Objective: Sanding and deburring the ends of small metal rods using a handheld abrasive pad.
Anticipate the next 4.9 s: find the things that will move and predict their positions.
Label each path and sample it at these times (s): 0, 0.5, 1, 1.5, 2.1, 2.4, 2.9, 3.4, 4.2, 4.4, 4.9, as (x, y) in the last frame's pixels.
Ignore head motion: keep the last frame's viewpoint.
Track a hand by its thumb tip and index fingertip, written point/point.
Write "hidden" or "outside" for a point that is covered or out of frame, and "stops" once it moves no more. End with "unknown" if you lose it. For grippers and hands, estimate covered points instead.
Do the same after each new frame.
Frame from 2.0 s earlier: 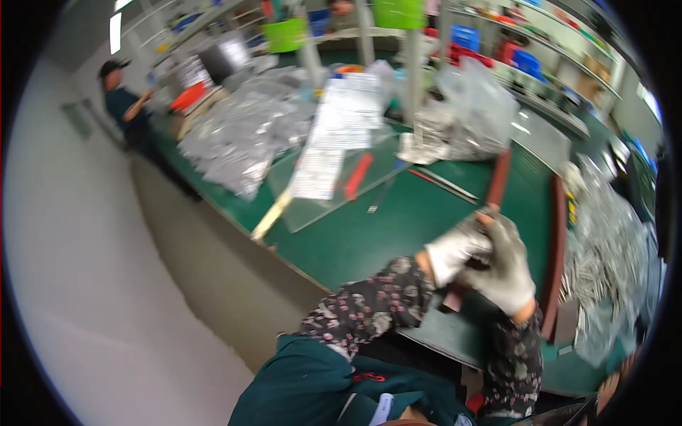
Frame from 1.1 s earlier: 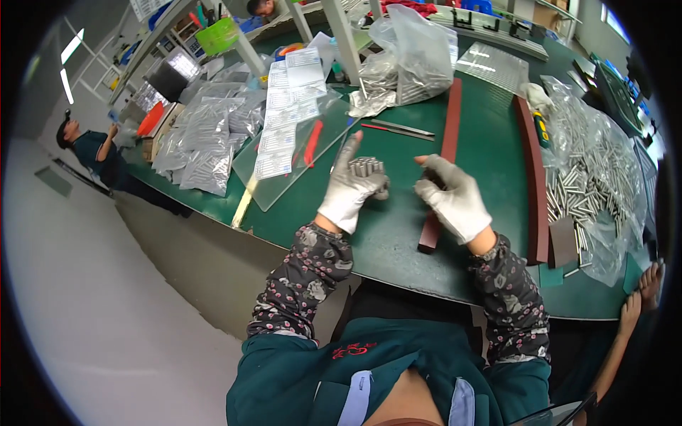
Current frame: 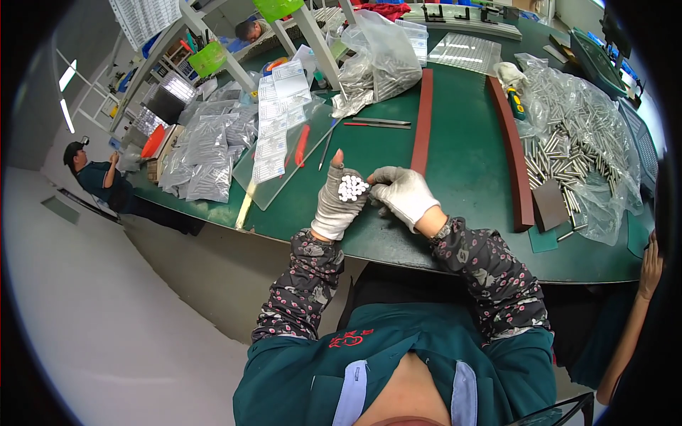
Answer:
bundle of small metal rods: (352, 189) (351, 190) (354, 192) (356, 193) (355, 192) (353, 192) (336, 175) (333, 72) (358, 108) (379, 123) (411, 141)
left hand: (367, 191)/(337, 152) (368, 191)/(340, 153) (368, 193)/(344, 155) (367, 195)/(342, 155) (368, 196)/(343, 155) (371, 198)/(343, 155) (345, 169)/(332, 154) (332, 63)/(333, 58) (374, 109)/(358, 89) (395, 114)/(384, 92) (430, 176)/(407, 102)
right hand: (375, 188)/(368, 182) (372, 190)/(366, 188) (366, 189)/(372, 190) (369, 189)/(372, 190) (367, 194)/(375, 190) (360, 197)/(373, 189) (391, 194)/(389, 191) (413, 54)/(413, 47) (378, 92)/(390, 95) (352, 134)/(382, 105) (389, 138)/(405, 134)

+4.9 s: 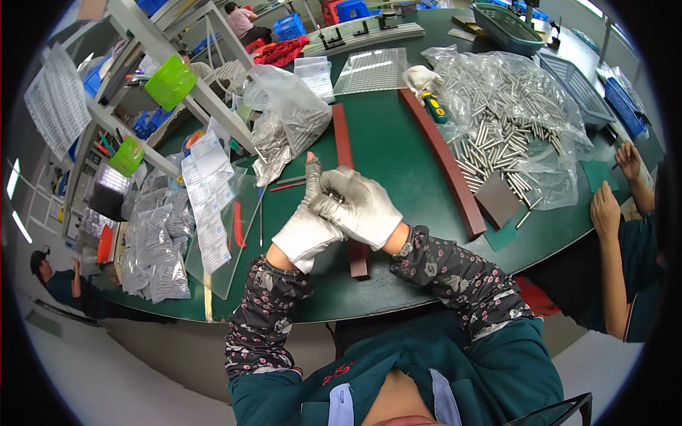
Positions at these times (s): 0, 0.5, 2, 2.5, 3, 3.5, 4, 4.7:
bundle of small metal rods: (335, 197) (380, 196) (401, 177) (398, 178) (392, 179) (383, 186) (381, 196) (384, 138)
left hand: (365, 225)/(321, 155) (395, 205)/(378, 170) (365, 251)/(371, 243) (376, 213)/(373, 200) (379, 160)/(377, 156) (368, 143)/(371, 135) (375, 152)/(376, 134) (325, 147)/(318, 127)
right hand: (312, 205)/(327, 192) (376, 165)/(372, 171) (401, 155)/(400, 164) (398, 154)/(396, 164) (394, 158)/(390, 164) (384, 162)/(377, 166) (377, 168)/(362, 165) (379, 118)/(373, 123)

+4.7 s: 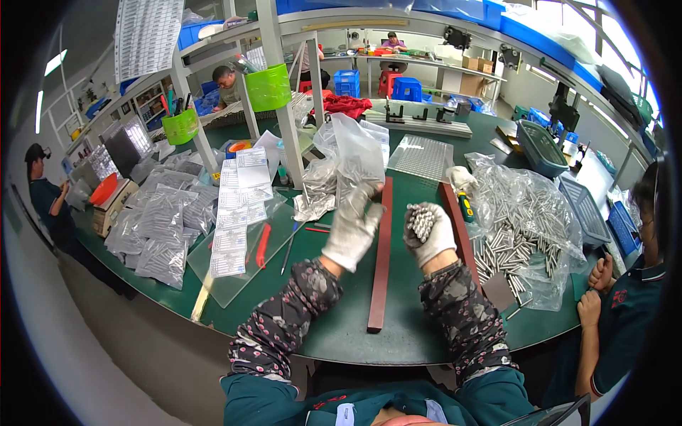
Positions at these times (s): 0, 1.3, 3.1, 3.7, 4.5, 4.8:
long reddish-brown bar: (383, 253) (383, 253) (384, 248) (409, 202) (410, 183) (410, 183)
long reddish-brown bar: (464, 243) hidden (460, 247) (428, 202) (416, 186) (416, 186)
crumpled white cloth glove: (461, 180) (461, 180) (461, 180) (461, 180) (457, 181) (451, 197)
left hand: (377, 211)/(378, 191) (347, 148)/(357, 144) (383, 318)/(374, 277) (407, 233)/(401, 213) (403, 258)/(403, 240) (398, 301)/(399, 288)
right hand: (423, 202)/(418, 204) (354, 138)/(361, 133) (454, 302)/(471, 269) (417, 232)/(430, 220) (459, 207)/(463, 203) (439, 222)/(444, 212)

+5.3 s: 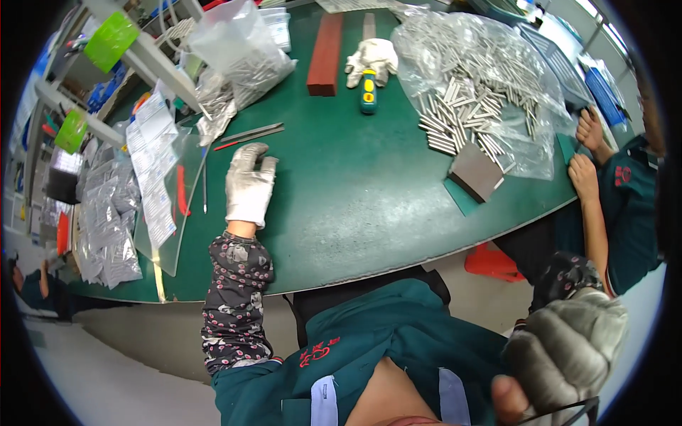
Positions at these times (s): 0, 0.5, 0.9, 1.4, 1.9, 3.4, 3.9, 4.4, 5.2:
brown abrasive pad: (476, 171) (471, 174) (449, 147) (355, 69) stops
thin flat file with red handle: (249, 140) (249, 140) (249, 140) (249, 140) (258, 142) (360, 173) (366, 170) (366, 171) (363, 197)
small metal rod: hidden hidden hidden hidden hidden (390, 142) (376, 144) hidden hidden
left hand: (272, 161)/(265, 150) (275, 163)/(264, 136) unknown
right hand: (497, 389)/(518, 354) (472, 196)/(488, 157) (454, 168)/(461, 129) (408, 106)/(411, 104) (441, 144)/(441, 142) (389, 135)/(388, 138) (375, 142)/(377, 138) (367, 147)/(373, 141) (369, 158)/(371, 154)

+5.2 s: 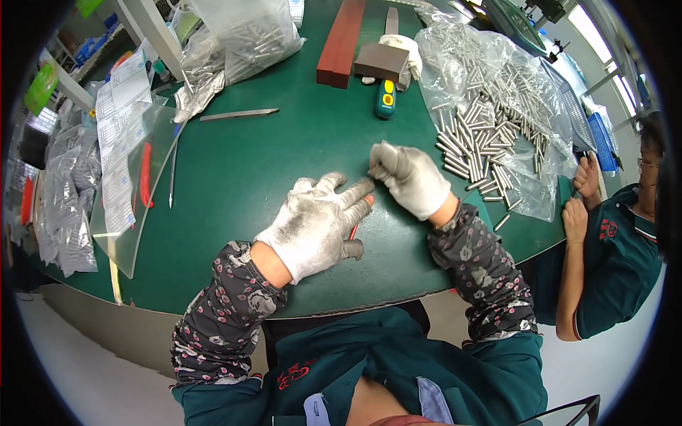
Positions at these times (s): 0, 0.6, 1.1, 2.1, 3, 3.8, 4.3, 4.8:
thin flat file with red handle: (363, 208) (373, 178) (371, 177) (360, 196) (360, 196) (360, 196) (369, 179) (373, 178)
left hand: (356, 250)/(365, 201) (356, 251)/(365, 201) (355, 250)/(366, 199) (379, 172)/(370, 149) (390, 158)/(376, 140) (381, 166)/(382, 150) (360, 200)/(361, 171) (361, 200)/(359, 184)
right hand: (378, 165)/(382, 161) (380, 155)/(384, 152) (384, 159)/(379, 153) (388, 145)/(383, 141) (385, 142)/(376, 145) (384, 148)/(378, 147) (387, 144)/(392, 143) (382, 159)/(379, 157)

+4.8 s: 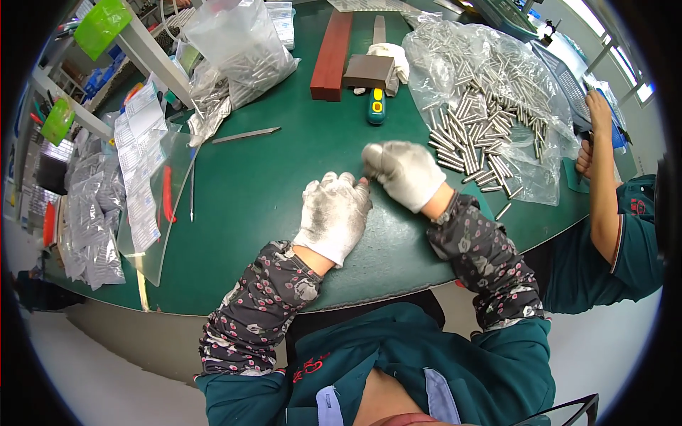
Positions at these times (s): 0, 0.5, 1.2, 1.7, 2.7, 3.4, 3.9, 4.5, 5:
thin flat file with red handle: (369, 182) (372, 180) (372, 191) (372, 191) (372, 191) (366, 177) (368, 177) (369, 175) (373, 166)
small metal rod: (379, 156) (381, 153) (364, 160) (339, 178) hidden hidden hidden hidden hidden
left hand: (363, 204)/(360, 190) (365, 196)/(361, 182) (365, 171)/(366, 166) (328, 163)/(328, 163) (354, 184)/(350, 181) (368, 204)/(371, 188) stops
right hand: (378, 165)/(375, 163) (386, 142)/(385, 144) (368, 162)/(362, 168) (372, 163)/(366, 160) (447, 166)/(447, 163) (389, 159)/(394, 154) (389, 158)/(390, 154) (393, 152)/(391, 151) (397, 146)/(397, 144)

